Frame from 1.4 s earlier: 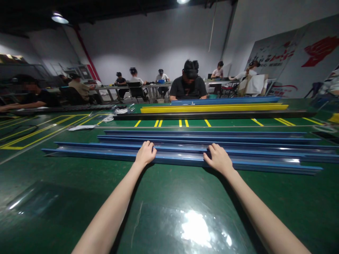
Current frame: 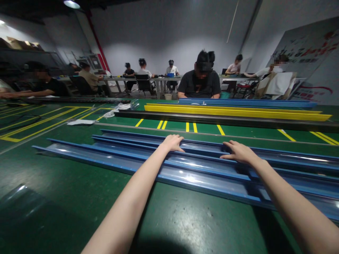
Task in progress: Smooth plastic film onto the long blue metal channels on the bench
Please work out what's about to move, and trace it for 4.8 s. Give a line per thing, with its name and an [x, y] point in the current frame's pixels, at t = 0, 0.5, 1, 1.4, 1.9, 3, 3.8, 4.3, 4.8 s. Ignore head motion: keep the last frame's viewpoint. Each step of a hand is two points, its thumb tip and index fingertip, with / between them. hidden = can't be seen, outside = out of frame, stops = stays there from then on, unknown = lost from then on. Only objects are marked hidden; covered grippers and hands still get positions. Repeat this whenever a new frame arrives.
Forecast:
long blue metal channel: [206, 148] [206, 139] [201, 167] [195, 201] [189, 207] [186, 198] [186, 183] [186, 178] [188, 182]
left hand: [185, 153]/[183, 140] [183, 144]/[182, 126] [171, 173]/[170, 146] [158, 203]/[157, 174] [156, 208]/[156, 180] [161, 200]/[156, 173] [160, 181]/[157, 161] [161, 176]/[157, 156] [161, 179]/[157, 159]
right hand: [221, 156]/[222, 144] [227, 147]/[230, 132] [235, 179]/[235, 154] [223, 212]/[227, 188] [214, 219]/[220, 197] [213, 210]/[216, 184] [203, 193]/[208, 174] [202, 188]/[207, 170] [205, 193]/[211, 174]

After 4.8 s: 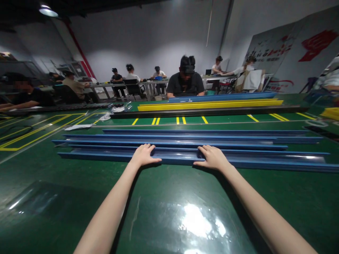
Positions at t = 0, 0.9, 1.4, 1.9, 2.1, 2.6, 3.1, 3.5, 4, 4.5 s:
long blue metal channel: [181, 157] [192, 158] [186, 159] [184, 160] [177, 159] [167, 158] [160, 158] [159, 159] stops
left hand: [160, 160]/[155, 147] [182, 154]/[179, 150] [206, 153]/[201, 153] [190, 151]/[188, 154] [183, 151]/[181, 154] [176, 151]/[175, 153] [177, 148]/[174, 151] [190, 153]/[187, 150] stops
right hand: [194, 163]/[199, 151] [218, 164]/[221, 151] [209, 165]/[215, 152] [211, 165]/[212, 151] [222, 165]/[223, 151] [217, 165]/[220, 152] [204, 163]/[209, 151] [200, 163]/[206, 151] stops

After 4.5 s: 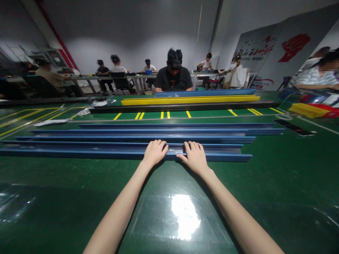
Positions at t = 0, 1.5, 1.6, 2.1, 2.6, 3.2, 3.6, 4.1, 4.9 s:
long blue metal channel: [135, 152] [120, 151] [118, 151] [114, 150] [111, 150] [108, 150] [106, 150] [106, 150] [110, 150]
left hand: [167, 146]/[167, 144] [153, 143]/[155, 145] [151, 143]/[152, 144] [149, 142]/[148, 145] [169, 145]/[169, 146] [168, 146]/[168, 144] [168, 145]/[168, 144] [180, 154]/[178, 153] [181, 156]/[179, 154]
right hand: [177, 155]/[184, 143] [193, 155]/[199, 143] [191, 154]/[197, 143] [183, 154]/[191, 143] [178, 154]/[187, 143] [170, 153]/[181, 142] [170, 154]/[181, 142] [192, 155]/[194, 149] [200, 154]/[203, 155]

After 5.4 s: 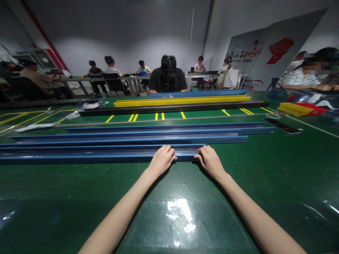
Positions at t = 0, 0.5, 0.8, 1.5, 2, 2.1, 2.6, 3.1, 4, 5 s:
clear plastic film: [158, 223] [158, 223] [158, 223] [158, 223] [158, 223] [158, 223] [158, 223] [147, 227] [151, 201] [151, 195]
left hand: [176, 157]/[173, 156] [175, 157]/[173, 156] [176, 157]/[174, 156] [175, 157]/[171, 155] [177, 154]/[173, 154] [177, 153]/[173, 155] [179, 194]/[177, 184] [182, 219]/[179, 200] [184, 185]/[180, 175] [184, 180]/[179, 169]
right hand: [195, 155]/[197, 156] [194, 156]/[199, 156] [196, 157]/[202, 156] [196, 156]/[205, 156] [200, 157]/[202, 157] [200, 157]/[202, 158] [200, 157]/[201, 158] [200, 156]/[202, 157] [200, 156]/[202, 156] [194, 174]/[196, 171]

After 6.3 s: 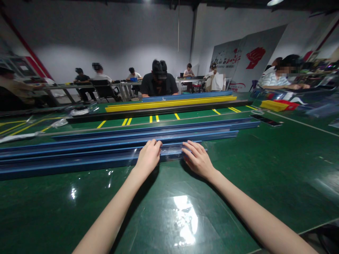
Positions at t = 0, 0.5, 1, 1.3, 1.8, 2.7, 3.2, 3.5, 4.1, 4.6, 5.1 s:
left hand: [159, 148]/[162, 147] [165, 151]/[167, 143] [171, 155]/[170, 150] [170, 155]/[169, 150] [171, 155]/[170, 149] [168, 154]/[168, 147] [168, 154]/[167, 147] [169, 154]/[168, 147] [167, 153]/[167, 147] [177, 158]/[176, 150] [179, 161]/[179, 154]
right hand: [186, 158]/[180, 151] [184, 158]/[180, 147] [189, 153]/[186, 144] [196, 149]/[193, 143] [185, 156]/[184, 146] [199, 147]/[198, 143] [192, 152]/[190, 145] [196, 149]/[195, 144] [197, 149]/[197, 144] [185, 158]/[184, 148] [191, 153]/[189, 148]

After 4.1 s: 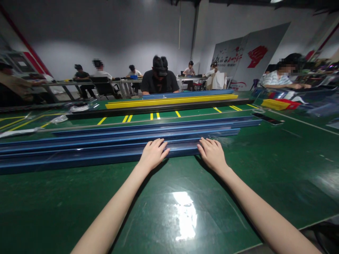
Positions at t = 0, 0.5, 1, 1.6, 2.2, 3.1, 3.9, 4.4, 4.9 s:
left hand: [169, 150]/[169, 144] [178, 155]/[177, 147] [180, 158]/[180, 151] [177, 153]/[170, 151] [185, 160]/[188, 150] [182, 159]/[185, 148] [179, 158]/[182, 147] [183, 161]/[188, 151] [178, 157]/[181, 148]
right hand: [199, 146]/[199, 142] [187, 155]/[185, 145] [193, 150]/[191, 145] [200, 146]/[201, 150] [198, 150]/[197, 151] [197, 150]/[199, 153] [204, 146]/[205, 150] [199, 151]/[197, 150] [204, 146]/[205, 150]

